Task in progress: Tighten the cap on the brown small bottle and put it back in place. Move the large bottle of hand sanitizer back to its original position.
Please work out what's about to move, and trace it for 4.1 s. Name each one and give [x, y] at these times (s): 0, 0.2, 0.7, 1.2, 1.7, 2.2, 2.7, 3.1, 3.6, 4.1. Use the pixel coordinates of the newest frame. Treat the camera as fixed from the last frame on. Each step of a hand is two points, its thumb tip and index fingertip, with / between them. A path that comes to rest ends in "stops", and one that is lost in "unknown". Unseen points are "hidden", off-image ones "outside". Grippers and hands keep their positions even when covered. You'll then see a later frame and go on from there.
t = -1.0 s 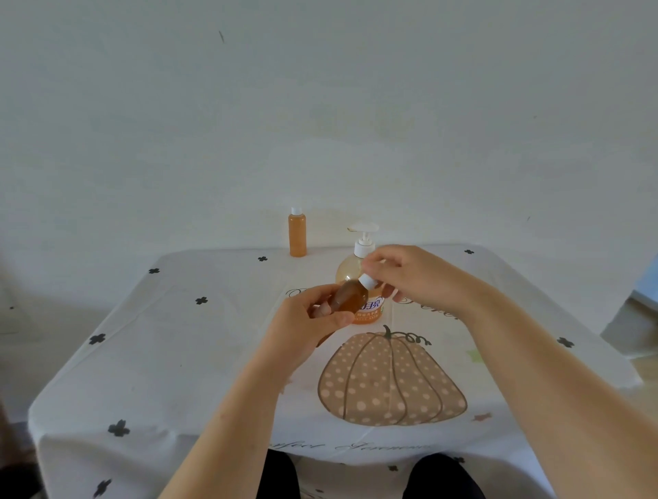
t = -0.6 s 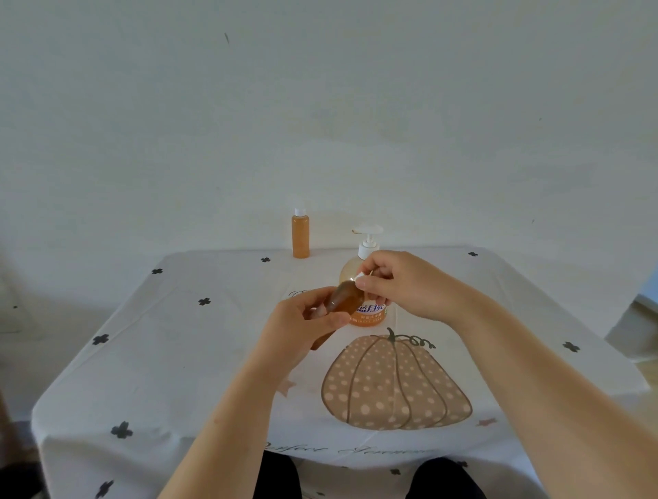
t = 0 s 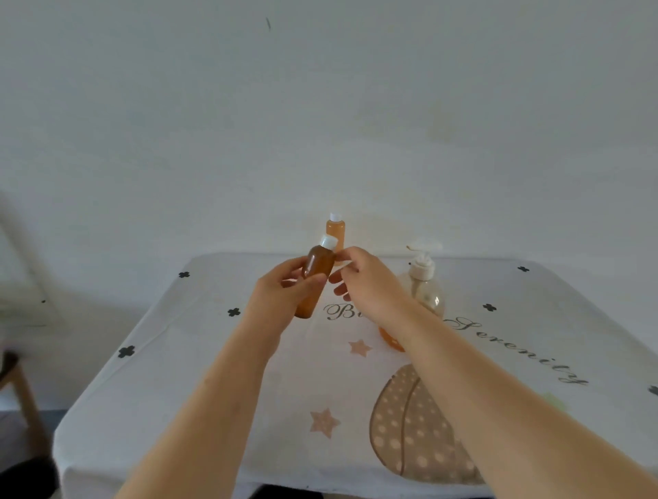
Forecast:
small brown bottle with white cap: [315, 278] [309, 258] [307, 240] stops
large hand sanitizer pump bottle: [414, 305] [414, 305] [414, 305] [414, 305] [414, 305] [414, 305] [414, 305] [414, 305] [400, 275] [383, 244]
left hand: [322, 274]/[315, 255] [315, 254]/[310, 241] [306, 243]/[301, 233] [315, 253]/[304, 239] [308, 250]/[300, 237] [289, 246]/[285, 232] [316, 252]/[317, 241] [393, 299]/[378, 281] [388, 270]/[380, 256] [372, 241]/[363, 233]
right hand: [347, 263]/[331, 256] [330, 262]/[316, 250] [321, 251]/[315, 235] [338, 254]/[343, 239] [334, 245]/[333, 241] [336, 256]/[341, 234] [352, 278]/[348, 258] [428, 320]/[445, 284] [412, 290]/[419, 264] [394, 255]/[400, 237]

